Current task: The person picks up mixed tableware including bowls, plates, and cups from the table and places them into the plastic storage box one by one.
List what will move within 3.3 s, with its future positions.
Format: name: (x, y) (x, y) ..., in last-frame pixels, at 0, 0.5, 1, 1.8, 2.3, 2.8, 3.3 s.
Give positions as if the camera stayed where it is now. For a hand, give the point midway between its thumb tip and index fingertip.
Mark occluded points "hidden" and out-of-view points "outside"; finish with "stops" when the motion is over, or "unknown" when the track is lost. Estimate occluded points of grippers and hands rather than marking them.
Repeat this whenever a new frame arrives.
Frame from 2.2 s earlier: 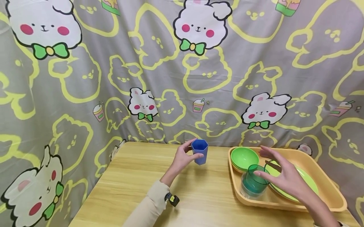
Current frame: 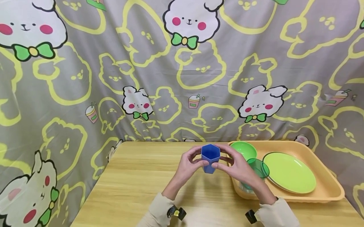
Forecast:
blue hexagonal plastic cup: (210, 158) (212, 160) (218, 158) (250, 151) (260, 156) (261, 163) hidden
left hand: (208, 155) (209, 156) (210, 154) (198, 155) (190, 159) (184, 162) unknown
right hand: (213, 156) (215, 157) (222, 155) (256, 148) (268, 152) (266, 161) unknown

